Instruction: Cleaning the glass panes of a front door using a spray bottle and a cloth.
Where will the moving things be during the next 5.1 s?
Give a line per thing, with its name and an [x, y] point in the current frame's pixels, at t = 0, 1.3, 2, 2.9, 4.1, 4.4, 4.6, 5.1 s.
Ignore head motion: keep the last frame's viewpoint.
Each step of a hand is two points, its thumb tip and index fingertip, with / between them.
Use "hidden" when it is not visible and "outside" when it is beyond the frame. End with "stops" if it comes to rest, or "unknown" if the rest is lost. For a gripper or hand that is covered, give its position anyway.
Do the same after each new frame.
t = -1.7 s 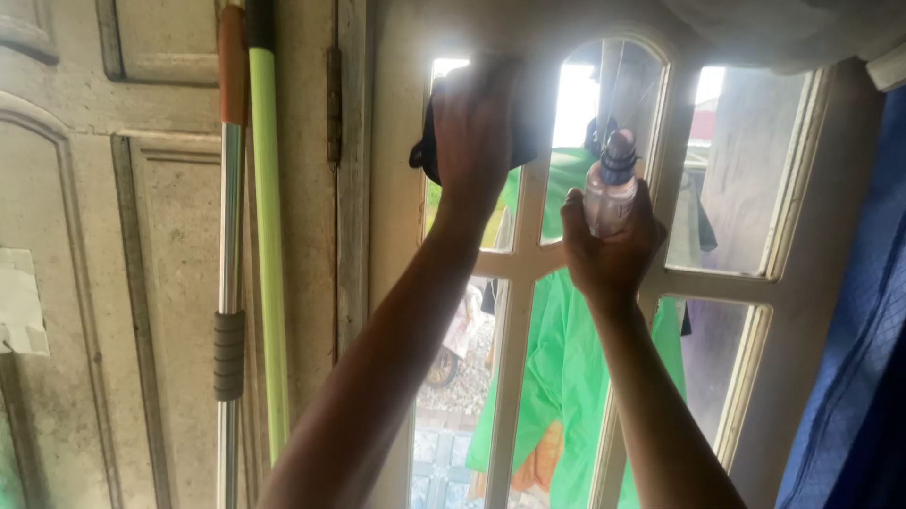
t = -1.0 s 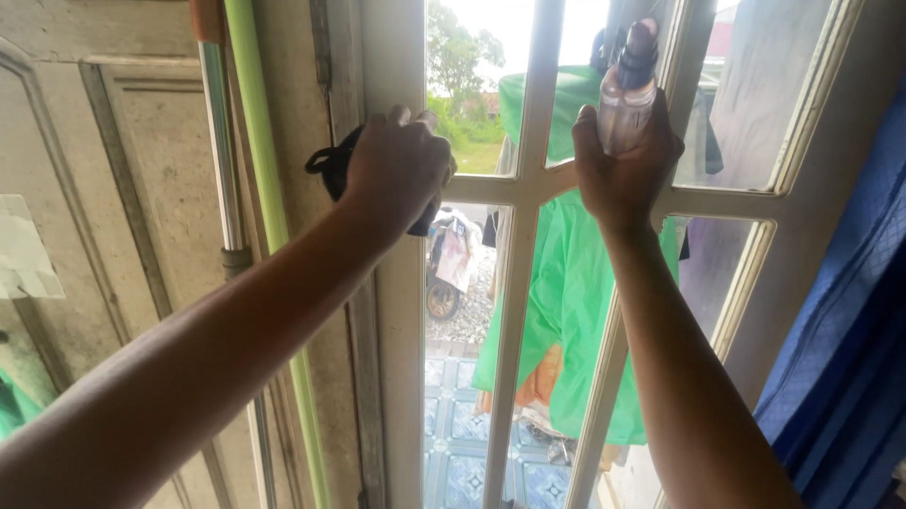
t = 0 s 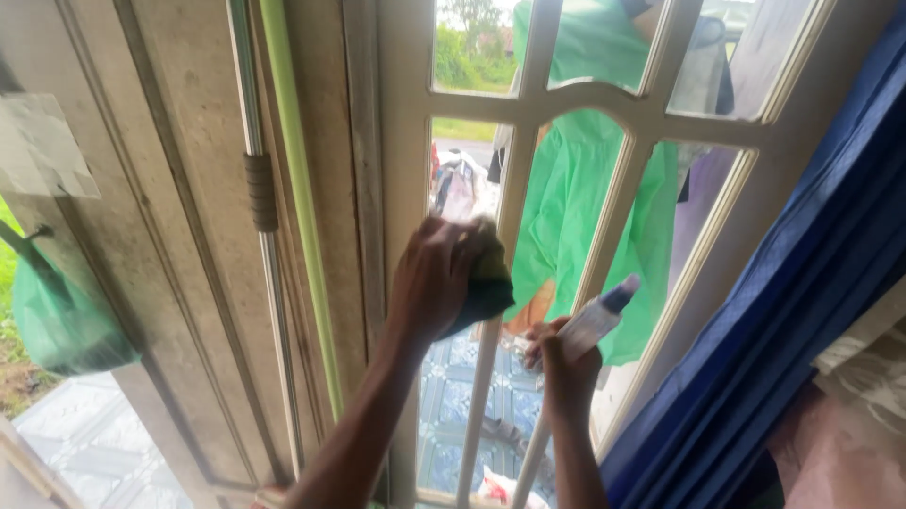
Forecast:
clear spray bottle with blue nozzle: [595, 321] [542, 422] [525, 433] [518, 460] [532, 462] [530, 464] [526, 467] [535, 463]
olive and dark cloth with loop: [478, 276] [483, 449] [474, 472] [482, 498] outside stops
left hand: [473, 240]/[477, 225] [479, 435]/[479, 406] [482, 467]/[472, 441] [470, 491]/[480, 474] [465, 503]/[472, 491] [478, 497]/[487, 506] [473, 489]/[481, 494] outside/[477, 497]
right hand: [542, 333]/[547, 329] [499, 440]/[503, 414] [501, 460]/[504, 436] [505, 491]/[513, 466] [516, 495]/[520, 479] [513, 500]/[513, 480] [510, 501]/[511, 484] [517, 498]/[521, 482]

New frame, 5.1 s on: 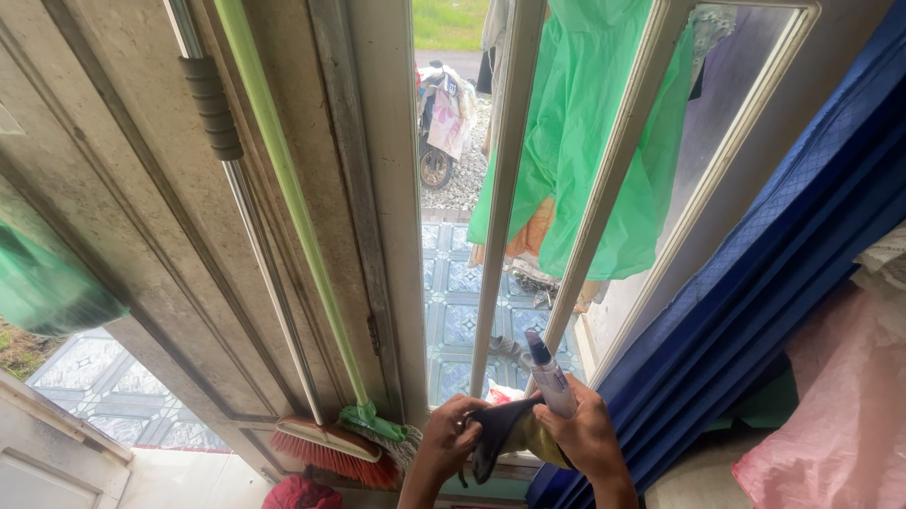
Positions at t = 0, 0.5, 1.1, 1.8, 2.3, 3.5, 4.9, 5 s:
clear spray bottle with blue nozzle: [549, 376] [541, 372] [532, 375] [545, 351] [568, 225] outside outside outside
olive and dark cloth with loop: [510, 430] [511, 425] [492, 423] [479, 379] [486, 259] outside outside outside
left hand: [481, 425]/[492, 412] [496, 413]/[500, 406] [487, 400]/[489, 387] [446, 364]/[443, 336] [444, 227]/[433, 193] outside outside outside
right hand: [533, 410]/[536, 395] [526, 404]/[531, 391] [517, 404]/[524, 386] [513, 374]/[521, 348] [524, 254]/[533, 232] outside outside outside

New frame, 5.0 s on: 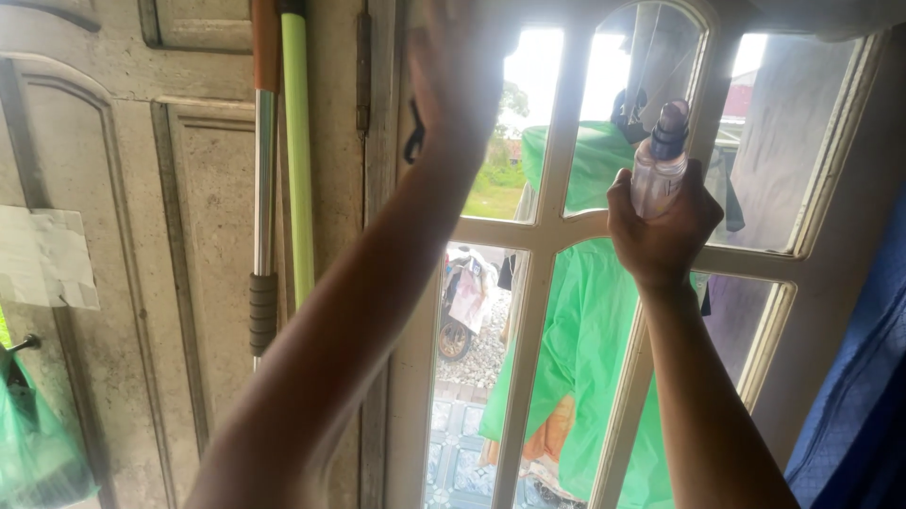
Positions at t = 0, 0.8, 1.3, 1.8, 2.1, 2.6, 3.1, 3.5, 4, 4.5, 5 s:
olive and dark cloth with loop: [450, 78] [447, 169] [461, 79] [511, 116] [504, 238] [506, 227] [463, 210] [433, 221] [424, 207] [443, 98] [530, 84]
left hand: [457, 43]/outside [453, 173]/[458, 181] [474, 42]/[474, 36] [516, 121]/[549, 71] [524, 231]/[534, 213] [535, 241]/[516, 213] [506, 220]/[513, 224] [454, 215]/[460, 223] [450, 216]/[445, 226] [456, 66]/[456, 52] [556, 53]/[542, 29]
right hand: [624, 170]/[653, 143] [628, 166]/[657, 158] [633, 172]/[660, 157] [631, 175]/[658, 153] [626, 182]/[652, 156] [630, 175]/[659, 149] [625, 175]/[653, 156] [630, 178]/[659, 157] [626, 178]/[655, 161] [617, 179]/[643, 164] [617, 179]/[644, 159]

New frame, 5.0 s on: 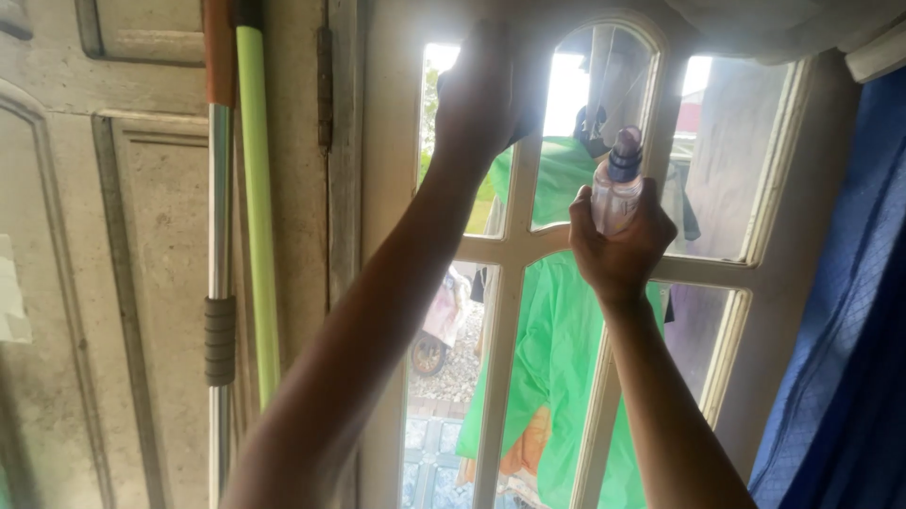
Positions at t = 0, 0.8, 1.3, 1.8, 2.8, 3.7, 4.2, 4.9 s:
clear spray bottle with blue nozzle: [617, 187] [615, 186] [628, 191] [611, 405] outside outside outside outside
olive and dark cloth with loop: [495, 92] [416, 223] [391, 238] [444, 424] outside outside outside outside
left hand: [520, 61]/[506, 37] [435, 228]/[445, 229] [414, 232]/[408, 242] [417, 371]/[429, 361] outside outside outside outside
right hand: [586, 188]/[613, 167] [584, 191]/[608, 181] [596, 197]/[623, 168] [558, 416]/[562, 404] outside outside outside outside

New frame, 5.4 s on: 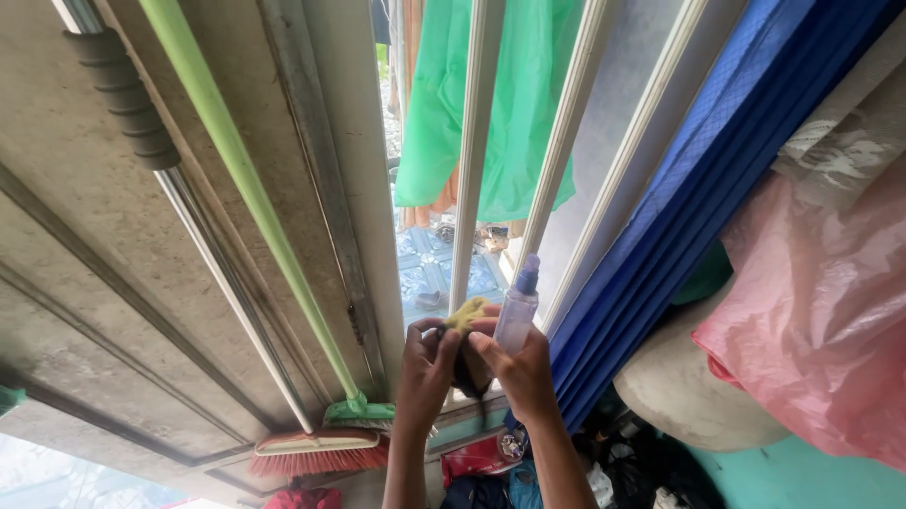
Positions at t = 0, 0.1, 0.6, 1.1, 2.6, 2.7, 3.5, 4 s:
clear spray bottle with blue nozzle: [517, 310] [513, 300] [534, 153] outside outside outside outside outside
olive and dark cloth with loop: [469, 346] [461, 343] [442, 188] outside outside outside outside outside
left hand: [450, 333]/[447, 322] [453, 333]/[439, 306] [418, 168]/[381, 118] outside outside outside outside outside
right hand: [480, 337]/[481, 323] [472, 335]/[469, 312] [486, 189]/[492, 157] outside outside outside outside outside

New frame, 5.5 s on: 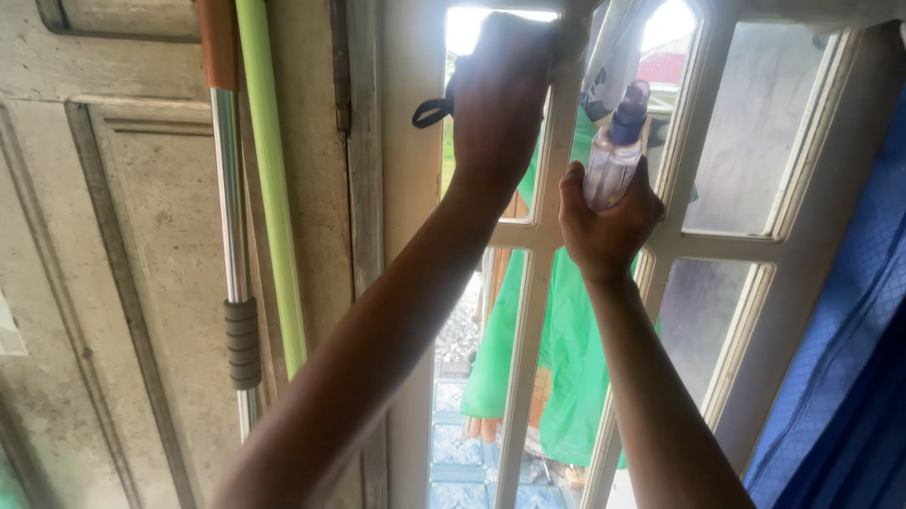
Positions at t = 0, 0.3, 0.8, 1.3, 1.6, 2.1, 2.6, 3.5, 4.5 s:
clear spray bottle with blue nozzle: [616, 153] [613, 139] [616, 149] [620, 143] [622, 147] [609, 141] [627, 141] [625, 152] [634, 138]
olive and dark cloth with loop: [512, 59] [496, 200] [486, 31] [439, 208] [447, 125] [468, 35] [498, 138] [485, 50] [456, 212]
left hand: [531, 75]/[536, 53] [515, 222]/[523, 207] [521, 31]/[534, 14] [465, 211]/[474, 214] [465, 126]/[471, 118] [502, 29]/outside [532, 145]/[546, 126] [500, 48]/[508, 32] [486, 200]/[486, 218]
right hand: [576, 163]/[609, 134] [576, 154]/[603, 137] [577, 165]/[616, 119] [585, 157]/[633, 105] [580, 165]/[620, 123] [573, 154]/[602, 139] [584, 157]/[612, 129] [584, 168]/[627, 122] [597, 156]/[622, 138]

